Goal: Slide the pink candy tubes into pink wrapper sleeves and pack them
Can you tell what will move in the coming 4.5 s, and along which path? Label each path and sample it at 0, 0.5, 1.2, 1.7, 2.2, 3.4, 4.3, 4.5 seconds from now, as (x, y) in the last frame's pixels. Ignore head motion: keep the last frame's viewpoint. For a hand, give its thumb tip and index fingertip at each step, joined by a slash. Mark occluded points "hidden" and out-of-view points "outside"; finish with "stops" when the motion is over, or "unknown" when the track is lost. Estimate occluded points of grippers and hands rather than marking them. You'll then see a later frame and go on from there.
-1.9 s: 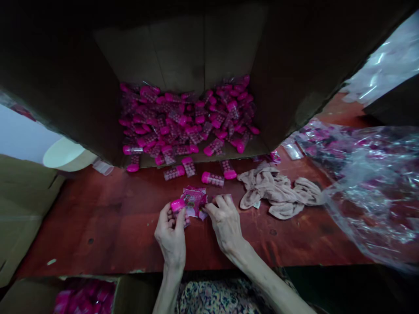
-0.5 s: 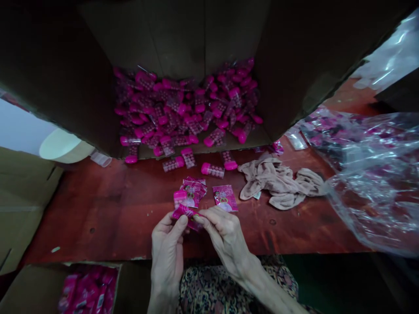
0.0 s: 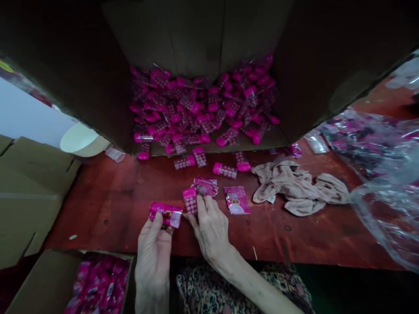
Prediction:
pink-capped clear candy tube: (191, 201) (200, 215) (217, 211) (213, 219) (216, 219) (221, 218) (227, 217) (228, 217)
pink printed wrapper sleeve: (166, 214) (167, 209) (185, 208) (184, 209) (189, 206) (192, 207) (201, 204) (201, 203)
left hand: (161, 210)/(159, 209) (162, 204)/(162, 204) (181, 203)/(180, 202) (180, 201)/(179, 201) (182, 200)/(184, 200) (191, 203)/(187, 205) (199, 201)/(197, 201) (201, 202)/(199, 202)
right hand: (192, 211)/(193, 198) (198, 224)/(198, 219) (214, 219)/(215, 213) (210, 230)/(212, 223) (214, 228)/(215, 222) (219, 227)/(220, 224) (223, 226)/(224, 221) (225, 224)/(227, 221)

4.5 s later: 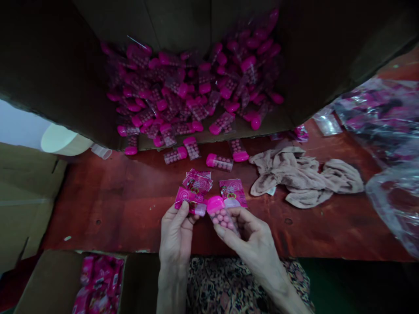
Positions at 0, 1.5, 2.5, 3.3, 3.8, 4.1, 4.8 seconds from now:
pink-capped clear candy tube: (221, 216) (223, 192) stops
pink printed wrapper sleeve: (191, 202) (196, 215) (197, 214) (199, 216) (196, 216) (195, 215) (201, 217)
left hand: (190, 201)/(188, 200) (194, 214)/(180, 210) (192, 213)/(181, 207) (195, 217)/(191, 212) (195, 213)/(199, 219) (194, 214)/(199, 215) (198, 213)/(208, 208)
right hand: (217, 224)/(219, 220) (212, 215)/(211, 223) (211, 214)/(212, 220) (212, 216)/(213, 220) (206, 229)/(207, 220) (207, 227)/(209, 207) (217, 216)/(211, 218)

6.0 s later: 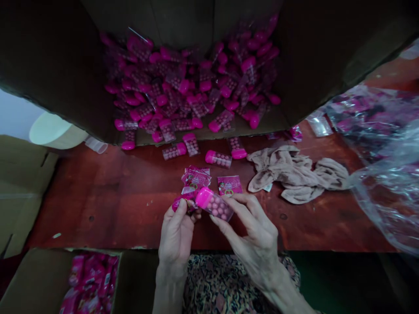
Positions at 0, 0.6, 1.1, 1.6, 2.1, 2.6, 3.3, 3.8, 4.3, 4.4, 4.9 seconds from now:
pink-capped clear candy tube: (214, 204) (220, 210) (225, 210) (227, 207) (246, 222) (253, 219) (246, 214) (240, 208) (238, 211) (238, 212) (222, 205)
pink printed wrapper sleeve: (185, 206) (192, 205) (196, 205) (196, 197) (214, 202) (231, 198) (224, 193) (225, 190) (224, 191) (227, 191) (207, 184)
left hand: (186, 199)/(189, 202) (192, 202)/(195, 196) (195, 202)/(200, 198) (208, 203)/(204, 191) (233, 220)/(232, 202) (243, 218)/(224, 184) (238, 211)/(238, 206) (235, 208)/(238, 207) (236, 212)/(239, 208) (236, 211)/(236, 202) (215, 197)/(220, 198)
right hand: (220, 212)/(221, 198) (224, 217)/(222, 203) (229, 219)/(227, 203) (228, 217)/(228, 200) (242, 230)/(232, 196) (254, 225)/(242, 196) (249, 218)/(235, 189) (242, 215)/(230, 192) (244, 217)/(234, 193) (243, 219)/(236, 194) (223, 217)/(217, 224)

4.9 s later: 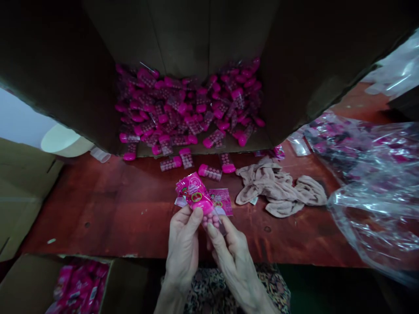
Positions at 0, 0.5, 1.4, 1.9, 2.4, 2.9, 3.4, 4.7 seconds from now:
pink-capped clear candy tube: (208, 215) (205, 217) (208, 221) (204, 222) (205, 224) (204, 223) (200, 223) (202, 220)
pink printed wrapper sleeve: (196, 195) (197, 200) (200, 204) (194, 204) (194, 210) (197, 213) (194, 209) (196, 214)
left hand: (202, 206)/(207, 208) (204, 215)/(204, 212) (199, 212)/(208, 213) (201, 212)/(209, 207) (201, 220)/(206, 215) (201, 221)/(207, 215) (191, 211)/(202, 218) (199, 214)/(200, 213)
right hand: (209, 226)/(204, 232) (208, 225)/(204, 238) (208, 226)/(205, 242) (205, 232)/(198, 235) (207, 233)/(200, 234) (207, 234)/(201, 222) (202, 236)/(207, 205) (211, 227)/(205, 210)

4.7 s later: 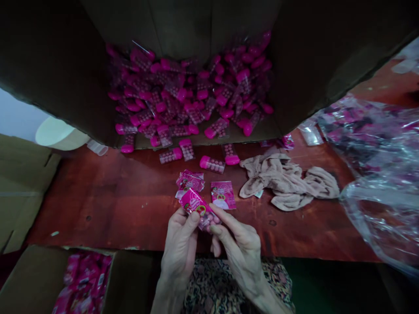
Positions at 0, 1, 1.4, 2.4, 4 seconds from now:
pink-capped clear candy tube: (204, 215) (200, 210) (203, 210) (215, 206) hidden
pink printed wrapper sleeve: (198, 208) (194, 204) (197, 203) (208, 198) hidden
left hand: (201, 209)/(202, 208) (199, 206)/(197, 202) (198, 201)/(199, 199) (217, 205)/(212, 200) (147, 247)/(154, 237)
right hand: (214, 222)/(207, 205) (215, 227)/(211, 202) (220, 221)/(213, 198) (279, 174)/(276, 174) (278, 179)/(274, 178)

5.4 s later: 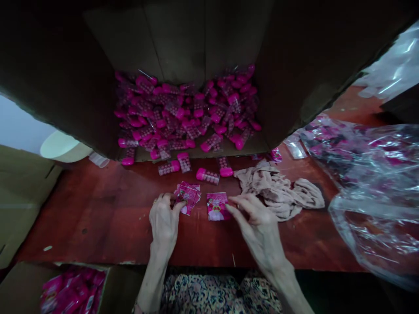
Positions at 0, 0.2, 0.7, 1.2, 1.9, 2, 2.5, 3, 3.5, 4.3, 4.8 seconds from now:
pink printed wrapper sleeve: (217, 206) (218, 206) (219, 206) (206, 210) (187, 208) (179, 205) (181, 195) (187, 192) (190, 194) (200, 203) (190, 199)
pink-capped clear candy tube: (208, 176) (208, 176) (208, 176) (208, 176) (208, 176) (207, 176) (213, 195) (219, 204) (221, 201) (219, 199) (221, 205)
left hand: (183, 200)/(178, 201) (182, 199)/(178, 201) (188, 200)/(184, 196) (213, 204)/(209, 203) (185, 198)/(184, 199) (177, 195)/(176, 197) (176, 184)/(176, 187) (184, 183)/(185, 184) (188, 185)/(189, 188) (199, 191)/(199, 195) (185, 190)/(187, 194)
right hand: (234, 203)/(229, 202) (224, 209)/(219, 211) (223, 207)/(222, 206) (212, 215)/(211, 213) (205, 194)/(202, 197) (208, 185)/(208, 179) (214, 201)/(218, 193) (219, 212)/(227, 204) (224, 207)/(229, 199) (226, 201)/(221, 193) (222, 211)/(226, 208)

